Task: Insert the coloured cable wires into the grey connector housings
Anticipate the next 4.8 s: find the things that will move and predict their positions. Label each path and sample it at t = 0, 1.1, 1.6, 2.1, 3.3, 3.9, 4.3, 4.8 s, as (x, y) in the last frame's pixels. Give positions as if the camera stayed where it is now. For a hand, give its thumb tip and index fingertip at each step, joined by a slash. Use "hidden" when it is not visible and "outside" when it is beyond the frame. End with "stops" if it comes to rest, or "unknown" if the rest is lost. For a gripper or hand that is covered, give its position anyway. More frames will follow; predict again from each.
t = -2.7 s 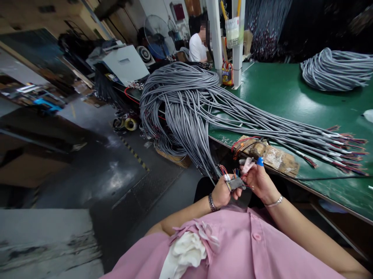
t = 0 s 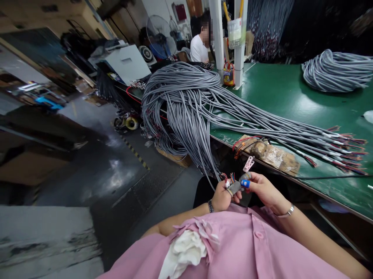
left hand: (240, 183)/(240, 192) (243, 177)/(244, 186) (243, 177)/(244, 186) (245, 179)/(244, 188) (241, 179)/(240, 188) (240, 181)/(240, 191) (244, 185)/(243, 193) (240, 177)/(241, 184)
right hand: (242, 183)/(243, 183) (255, 162)/(248, 169) (257, 161)/(247, 167) (259, 159)/(246, 164) (258, 163)/(247, 168) (247, 181)/(244, 181) (242, 179)/(243, 181) (259, 160)/(249, 166)

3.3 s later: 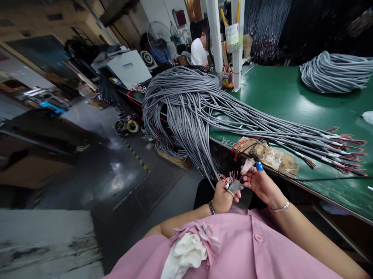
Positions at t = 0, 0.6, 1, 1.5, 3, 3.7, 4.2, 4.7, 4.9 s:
grey cable end with coloured wires and connector: (234, 186) (233, 187) (236, 190) (234, 183) (237, 180) (233, 188) (232, 187) (237, 205) (237, 204)
left hand: (239, 181)/(239, 191) (239, 183)/(239, 193) (242, 188)/(242, 195) (238, 179)/(240, 186) (243, 176)/(243, 185) (239, 185)/(240, 194) (238, 185)/(244, 187) (247, 212)/(246, 207) (245, 208)/(246, 208)
right hand: (257, 165)/(246, 170) (246, 183)/(242, 183) (241, 181)/(242, 183) (258, 162)/(247, 168) (255, 160)/(244, 164) (260, 161)/(248, 167) (254, 172)/(249, 174) (242, 208)/(237, 199) (243, 196)/(240, 192)

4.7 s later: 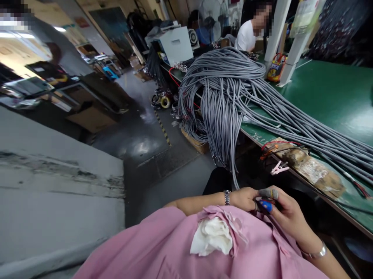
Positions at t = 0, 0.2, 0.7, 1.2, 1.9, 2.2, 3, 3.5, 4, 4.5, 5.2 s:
grey cable end with coloured wires and connector: (258, 202) (259, 201) (262, 193) (261, 190) (255, 179) (255, 183) (252, 179) (261, 178) (264, 178) (262, 185) (262, 180)
left hand: (266, 213)/(265, 208) (268, 208)/(266, 209) (270, 198)/(263, 199) (274, 195)/(265, 197) (261, 178)/(256, 189) (264, 185)/(257, 191) (259, 178)/(254, 186) (269, 179)/(266, 185) (272, 181)/(268, 186) (271, 187)/(264, 193) (271, 181)/(269, 188)
right hand: (264, 207)/(262, 196) (268, 196)/(265, 191) (273, 190)/(273, 189) (270, 185)/(271, 187) (269, 185)/(266, 188) (265, 179)/(264, 181) (274, 181)/(274, 186) (293, 164)/(275, 166) (292, 165)/(277, 169) (297, 166)/(278, 168) (290, 165)/(279, 165)

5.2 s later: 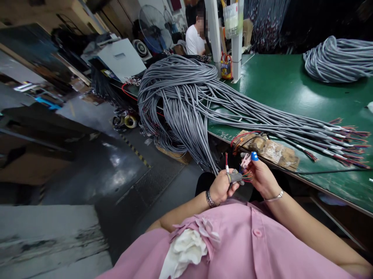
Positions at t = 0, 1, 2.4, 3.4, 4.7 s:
left hand: (242, 175)/(242, 183) (239, 173)/(239, 181) (238, 175)/(237, 182) (238, 171)/(239, 178) (235, 173)/(234, 180)

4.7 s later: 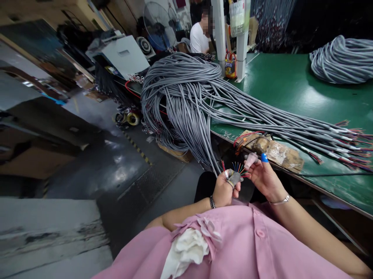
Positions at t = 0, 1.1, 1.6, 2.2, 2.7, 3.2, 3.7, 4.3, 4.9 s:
grey cable end with coloured wires and connector: (234, 177) (236, 183) (232, 182) (227, 179) (230, 180) (232, 186) (231, 182) (233, 186) (229, 182)
left hand: (238, 174)/(237, 180) (242, 178)/(243, 187) (238, 178)/(240, 185) (232, 175)/(233, 180) (233, 176)/(235, 185) (238, 182)/(240, 193) (234, 178)/(237, 187) (239, 182)/(238, 194) (233, 177)/(235, 189)
right hand: (263, 155)/(250, 159) (245, 178)/(245, 179) (239, 176)/(239, 178) (238, 177)/(240, 179) (245, 175)/(243, 177) (241, 176)/(241, 179) (240, 175)/(240, 170) (241, 175)/(243, 171) (239, 180)/(241, 182)

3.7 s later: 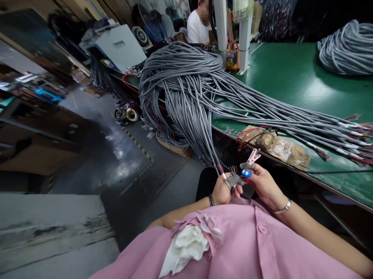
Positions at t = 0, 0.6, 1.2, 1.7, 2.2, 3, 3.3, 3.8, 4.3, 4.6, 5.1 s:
grey cable end with coloured wires and connector: (234, 180) (236, 183) (232, 180) (231, 178) (233, 179) (239, 174) (242, 174) (238, 178) (241, 174) stops
left hand: (238, 175)/(240, 184) (243, 179)/(242, 191) (236, 174)/(238, 186) (235, 173)/(236, 184) (237, 174)/(238, 186) (247, 172)/(246, 181) (249, 172)/(248, 181) (244, 174)/(244, 183) (248, 170)/(248, 179) (246, 171)/(246, 181) (242, 167)/(245, 177)
right hand: (244, 172)/(243, 168) (245, 172)/(247, 169) (242, 178)/(244, 179) (242, 182)/(245, 184) (246, 175)/(248, 179) (264, 152)/(250, 156) (263, 150)/(253, 155) (259, 153)/(252, 159) (261, 151)/(253, 156) (265, 150)/(253, 156) (259, 152)/(253, 158)

